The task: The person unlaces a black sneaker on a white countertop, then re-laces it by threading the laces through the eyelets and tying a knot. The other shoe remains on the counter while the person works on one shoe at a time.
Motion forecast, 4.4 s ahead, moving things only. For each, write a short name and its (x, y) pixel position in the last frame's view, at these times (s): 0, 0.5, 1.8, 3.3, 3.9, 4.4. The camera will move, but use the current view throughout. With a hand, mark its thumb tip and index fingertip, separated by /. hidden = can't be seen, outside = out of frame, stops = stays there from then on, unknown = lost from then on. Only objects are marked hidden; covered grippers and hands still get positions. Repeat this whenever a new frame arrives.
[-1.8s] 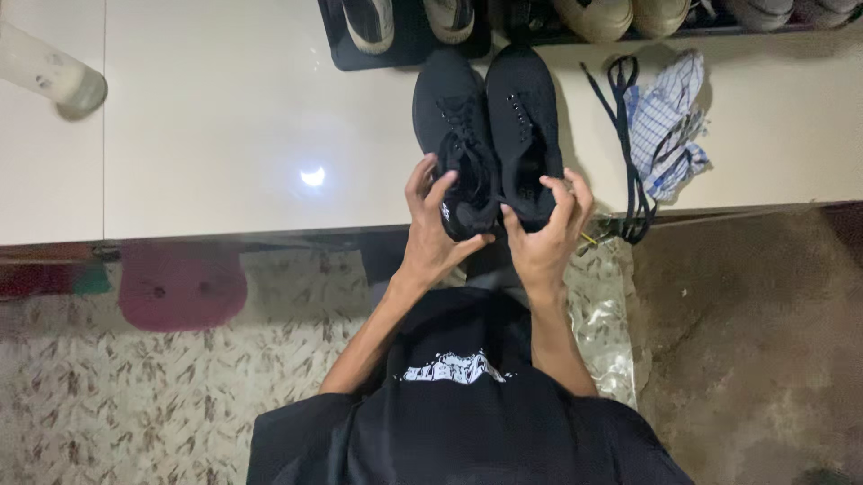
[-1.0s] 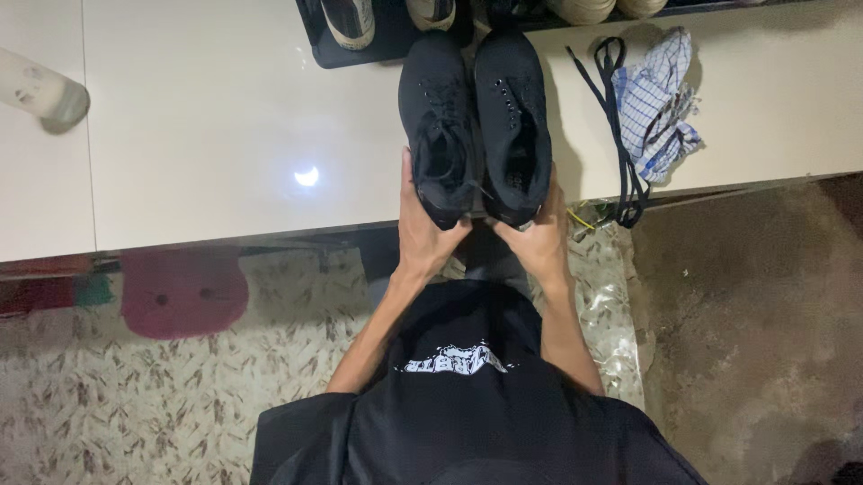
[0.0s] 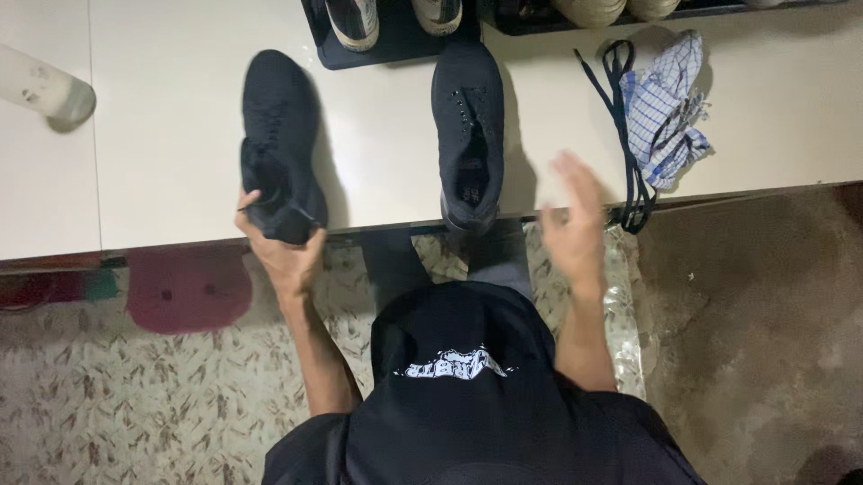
black sneaker: (280, 144) (273, 160) stops
black sneaker: (469, 135) (469, 135) (480, 148) (480, 152) (464, 160) (469, 164)
black shoelace: (626, 140) (628, 155) (623, 147) (623, 152) (620, 154) (612, 155)
left hand: (319, 228)/(255, 192) (327, 229)/(285, 217) (468, 127)/(478, 104) (481, 116)/(471, 100) (466, 101)/(460, 97) (401, 53)/(406, 55)
right hand: (547, 203)/(551, 164) (574, 121)/(589, 95) (510, 98)/(510, 86) (498, 102)/(497, 94) (480, 135)/(489, 99) (488, 165)/(473, 104)

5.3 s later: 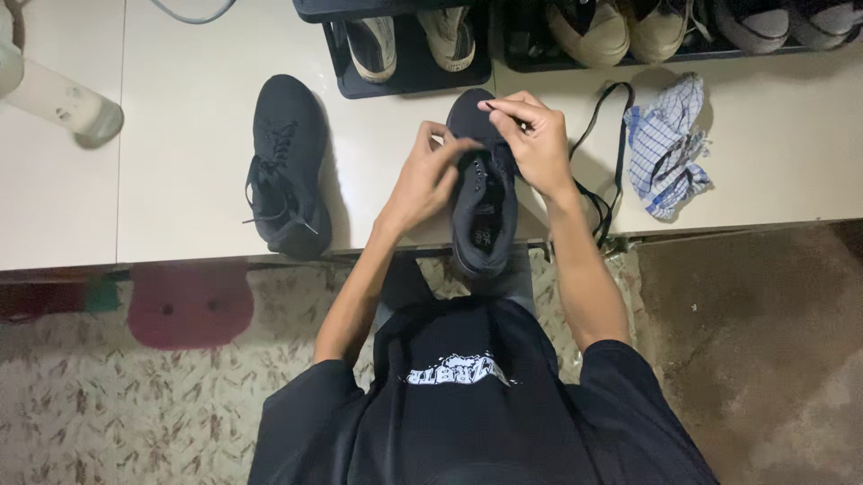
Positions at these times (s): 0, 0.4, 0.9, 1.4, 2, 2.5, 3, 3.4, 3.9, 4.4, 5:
black shoelace: (616, 175) (619, 179) (616, 177) (616, 177) (614, 179) (590, 194) (586, 192) (582, 191) (585, 193) (589, 196) (593, 196)
left hand: (450, 170)/(476, 146) (461, 176)/(469, 151) (460, 168)/(461, 146) (460, 168)/(462, 146) (461, 157)/(466, 132) (444, 130)/(444, 126) (446, 139)/(449, 123) (444, 138)/(443, 135) (435, 135)/(436, 114) (458, 148)/(452, 138) (452, 152)/(449, 142)
right hand: (494, 115)/(485, 102) (491, 147)/(491, 141) (483, 153)/(484, 143) (486, 147)/(490, 141) (478, 146)/(482, 136) (444, 262)/(446, 225) (450, 252)/(441, 221) (444, 259)/(444, 220) (442, 259)/(446, 225) (498, 145)/(495, 138) (479, 149)/(478, 141)

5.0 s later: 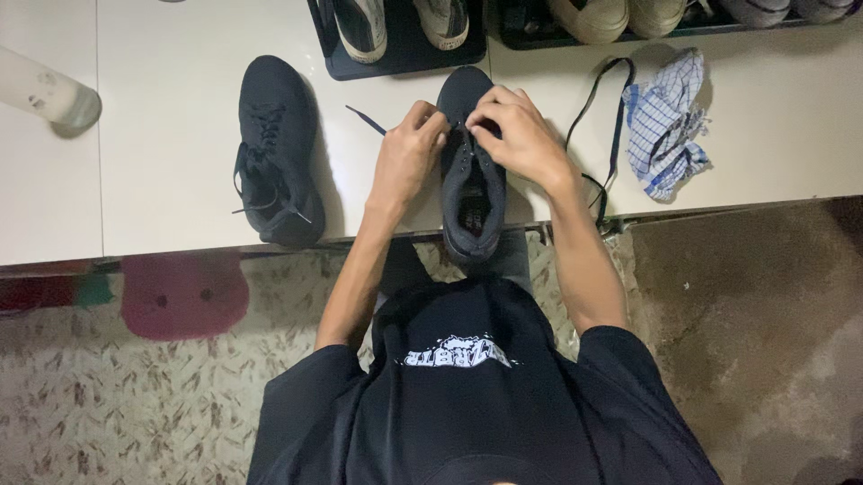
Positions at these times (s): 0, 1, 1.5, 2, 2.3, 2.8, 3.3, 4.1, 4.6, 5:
black sneaker: (471, 164) (474, 167) (477, 163) (471, 164) (465, 158) (469, 146) stops
black shoelace: (593, 179) (594, 179) (595, 177) (602, 175) (544, 124) (575, 129) (557, 114) (556, 110) (553, 113) (573, 124)
left hand: (446, 135)/(443, 125) (451, 129)/(444, 125) (404, 104)/(393, 87) (451, 122)/(442, 116) (433, 108)/(423, 103) (435, 100)/(426, 94) (327, 68)/(322, 68) (343, 143)/(340, 121) (402, 189)/(395, 138) (480, 310)/(485, 299)
right hand: (474, 132)/(472, 123) (480, 186)/(483, 156) (503, 170)/(499, 147) (511, 135)/(516, 129) (558, 125)/(561, 118) (431, 231)/(441, 175) (442, 224)/(448, 177) (568, 167)/(580, 159) (577, 190)/(587, 166) (510, 280)/(478, 265)

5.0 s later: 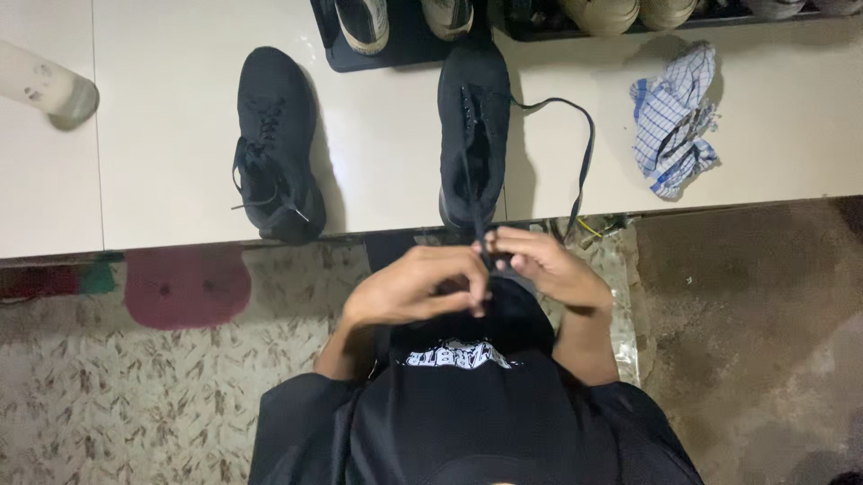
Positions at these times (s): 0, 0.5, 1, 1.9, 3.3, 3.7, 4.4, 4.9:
black sneaker: (473, 133) (473, 133) (467, 134) (412, 103) (382, 107) stops
black shoelace: (573, 115) (560, 188) (564, 140) (590, 84) (542, 144) (553, 138) (586, 133) (549, 148)
blue and white checked cloth: (674, 120) (674, 120) (674, 120) (674, 120) (674, 120) (674, 120) (776, 81) (784, 87)
left hand: (480, 303)/(485, 292) (430, 159)/(462, 144) (441, 151)/(469, 108) (409, 138)/(363, 53) (376, 78)/(372, 38) (379, 104)/(379, 83) (495, 180)/(504, 144) (397, 145)/(392, 114)
right hand: (510, 273)/(478, 258) (559, 241)/(546, 242) (633, 167)/(622, 174) (689, 76)/(678, 74) (570, 87)/(575, 87) (638, 93)/(629, 94) (787, 84)/(811, 63) (614, 150)/(613, 140)

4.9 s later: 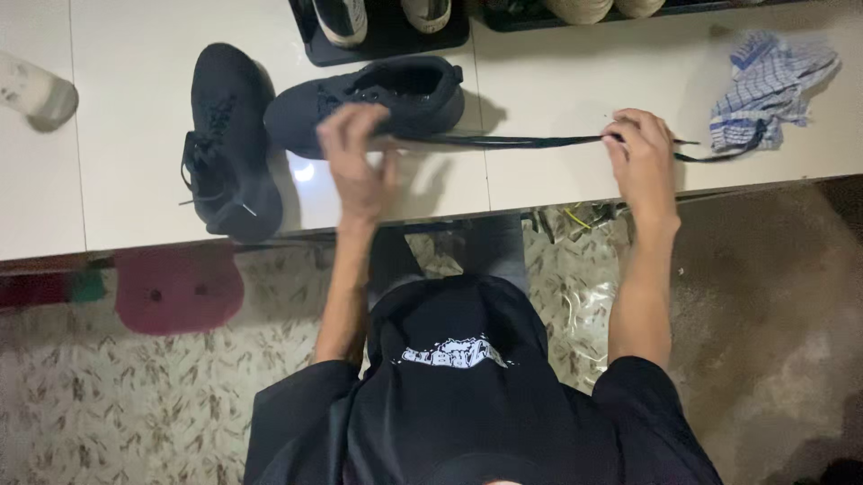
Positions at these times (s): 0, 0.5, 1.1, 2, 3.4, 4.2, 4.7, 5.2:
black sneaker: (367, 101) (363, 101) (361, 97) (375, 85) (366, 93) (358, 92) stops
black shoelace: (539, 141) (555, 131) (602, 109) (595, 115) (594, 136) (582, 132) (582, 134) (545, 131)
left hand: (384, 144)/(378, 112) (358, 139)/(281, 82) (351, 143)/(287, 80) (362, 131)/(321, 58) (562, 127)/(583, 103) (339, 124)/(300, 61) (338, 122)/(307, 60) (356, 123)/(350, 107)
right hand: (604, 142)/(604, 131) (669, 145)/(666, 135) (748, 142)/(771, 101) (712, 118)/(712, 109) (668, 167)/(674, 151) (738, 151)/(738, 150) (745, 158)/(739, 159) (666, 137)/(679, 108)

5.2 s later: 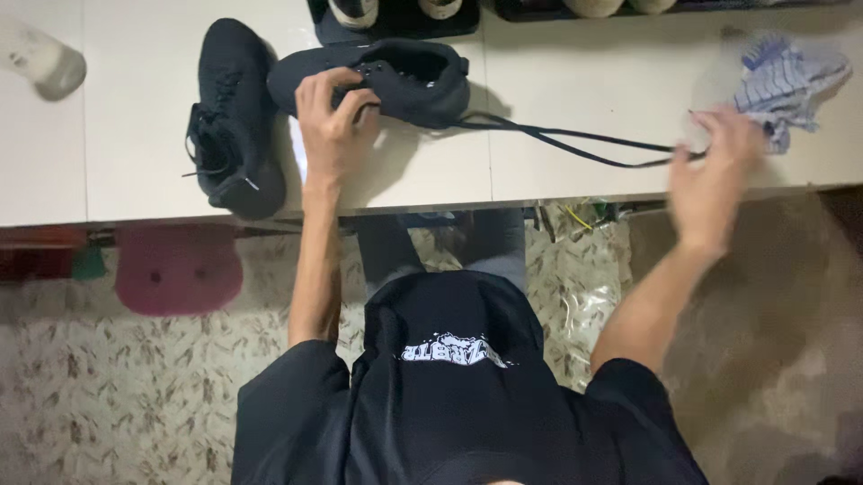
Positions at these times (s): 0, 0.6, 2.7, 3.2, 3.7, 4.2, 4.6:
black shoelace: (560, 137) (551, 155) (505, 153) (509, 159) (500, 155) (543, 145) (569, 144)
left hand: (372, 117)/(368, 101) (437, 166)/(436, 139) (545, 177)/(558, 151) (535, 174)/(544, 151) (520, 169)/(523, 129) (368, 124)/(303, 36) (376, 129)/(319, 44)
right hand: (680, 151)/(696, 122) (476, 175)/(468, 171) (711, 7)/(716, 6) (703, 53)/(704, 41) (658, 174)/(659, 165) (693, 150)/(696, 145) (723, 163)/(728, 163)

